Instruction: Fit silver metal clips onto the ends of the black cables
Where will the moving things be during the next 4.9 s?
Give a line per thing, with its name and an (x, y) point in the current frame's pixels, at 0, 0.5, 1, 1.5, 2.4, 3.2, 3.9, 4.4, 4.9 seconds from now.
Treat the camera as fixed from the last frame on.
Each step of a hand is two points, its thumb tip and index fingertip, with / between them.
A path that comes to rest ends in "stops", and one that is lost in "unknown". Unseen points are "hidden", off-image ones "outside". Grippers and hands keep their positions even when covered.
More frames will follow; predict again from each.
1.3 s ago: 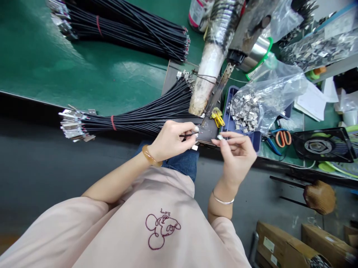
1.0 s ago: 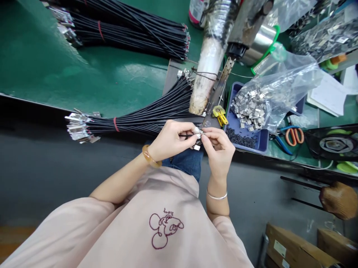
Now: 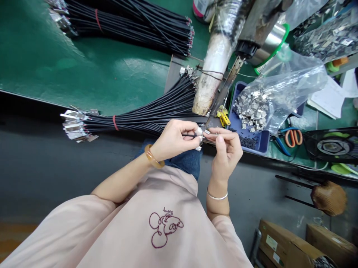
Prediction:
left hand: (199, 139)/(196, 142) (200, 133)/(199, 138) (200, 130)/(197, 136) (200, 131)/(198, 136) (202, 131)/(198, 138) (201, 131)/(202, 136) (199, 134)/(201, 133) (201, 129)/(202, 128) (201, 133)/(201, 133)
right hand: (219, 136)/(215, 139) (213, 137)/(213, 137) (206, 137)/(204, 138) (205, 140)/(203, 141) (208, 135)/(207, 137) (208, 136)/(207, 138) (206, 135)/(207, 139) (206, 132)/(205, 135) (217, 141)/(218, 138)

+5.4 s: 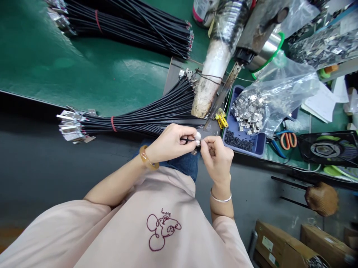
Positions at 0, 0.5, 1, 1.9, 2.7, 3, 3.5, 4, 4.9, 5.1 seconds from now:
black cable: (187, 140) (186, 138) (185, 137) (186, 139) (185, 137) (185, 135) (189, 135) (189, 132) (189, 136) (189, 143)
silver metal clip: (199, 142) (204, 143) (204, 142) (203, 142) (202, 141) (203, 138) (206, 138) (204, 134) (205, 139) (204, 147)
thin solder wire: hidden hidden hidden hidden hidden hidden (233, 138) (218, 123) (225, 131) (256, 141)
left hand: (197, 143)/(197, 147) (196, 142)/(198, 143) (197, 140)/(194, 143) (196, 142)/(194, 145) (198, 141)/(197, 143) (198, 140)/(198, 143) (198, 138)/(197, 143) (198, 134)/(199, 138) (197, 138)/(199, 142) (197, 145)/(195, 152)
right hand: (201, 143)/(200, 146) (229, 127)/(230, 126) (218, 137)/(218, 138) (207, 138)/(205, 137) (216, 136)/(213, 133) (209, 137)/(205, 138) (236, 143)/(238, 134) (208, 136)/(207, 138) (222, 139)/(223, 139) (272, 158)/(277, 156)

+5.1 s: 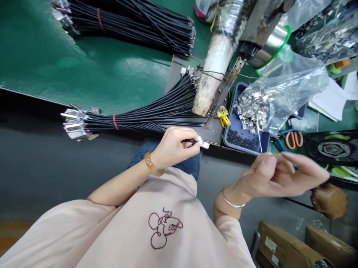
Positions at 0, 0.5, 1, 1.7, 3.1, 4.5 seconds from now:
black cable: hidden (198, 124) (190, 132) (189, 135) (188, 128) (188, 129)
silver metal clip: hidden (244, 126) (231, 137) (202, 134) (204, 127) (206, 129)
thin solder wire: (260, 139) hidden hidden hidden (208, 131) hidden
left hand: (198, 143)/(196, 150) (194, 123)/(195, 124) (198, 131)/(200, 132) (199, 136)/(198, 140) (201, 129)/(198, 136) (199, 128)/(200, 134)
right hand: (276, 156)/(282, 155) (243, 126)/(244, 128) (233, 136)/(238, 143) (205, 137)/(204, 138) (208, 137)/(206, 138) (207, 134)/(207, 136)

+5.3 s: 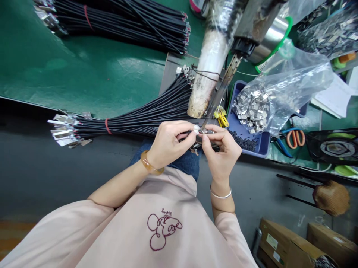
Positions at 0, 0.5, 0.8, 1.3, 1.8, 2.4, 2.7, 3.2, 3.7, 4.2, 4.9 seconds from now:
black cable: (185, 132) (185, 133) (185, 134) (183, 135) (184, 134) (185, 136) (186, 138) (184, 142) (180, 143) (181, 141) (182, 139)
silver metal clip: (203, 132) (203, 134) (202, 133) (200, 133) (200, 131) (200, 133) (203, 139) (202, 141) (198, 143) (199, 141) (202, 142)
left hand: (195, 132)/(199, 136) (195, 133)/(198, 140) (196, 134)/(196, 139) (193, 135)/(195, 136) (194, 134)/(196, 135) (194, 137)/(196, 137) (195, 139)/(197, 140) (193, 139)/(194, 145) (193, 145)/(190, 148) (191, 142)/(191, 146) (193, 143)/(194, 145)
right hand: (204, 136)/(203, 138) (204, 142)/(205, 144) (204, 141)/(204, 142) (202, 139)/(202, 141) (203, 136)/(202, 137) (200, 140)/(201, 143) (209, 135)/(212, 137) (208, 141)/(210, 142) (204, 142)/(205, 143) (201, 149)/(203, 146) (242, 135)/(245, 136)

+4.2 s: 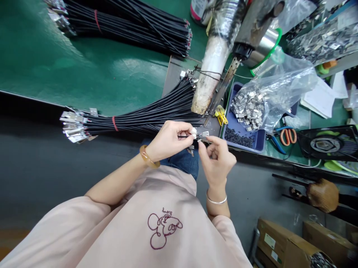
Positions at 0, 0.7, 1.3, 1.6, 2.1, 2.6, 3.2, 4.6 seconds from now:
black cable: (184, 136) (185, 134) (187, 134) (187, 135) (187, 136) (186, 134) (187, 132) (188, 129)
left hand: (194, 138)/(193, 141) (196, 138)/(197, 140) (196, 136)/(193, 137) (195, 136)/(192, 137) (195, 137)/(192, 137) (200, 137)/(200, 139) (199, 132)/(199, 135) (198, 128)/(199, 133)
right hand: (203, 144)/(205, 141) (240, 132)/(242, 133) (206, 135)/(204, 136) (207, 132)/(201, 137) (205, 132)/(200, 139) (208, 134)/(204, 134) (213, 138)/(214, 137) (207, 129)/(205, 133)

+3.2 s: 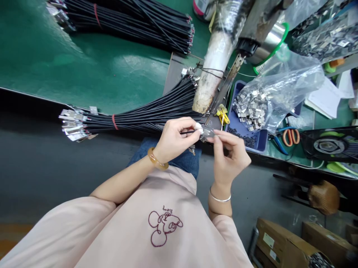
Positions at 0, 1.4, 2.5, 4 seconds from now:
silver metal clip: (208, 133) (204, 129) (200, 141) hidden
thin solder wire: hidden (216, 117) (229, 130) hidden
left hand: (200, 131)/(200, 134) (199, 127)/(200, 132) (198, 141)/(199, 144) (201, 136)/(200, 138)
right hand: (214, 138)/(215, 137) (208, 129)/(206, 132) (242, 130)/(243, 135) (215, 139)/(215, 139)

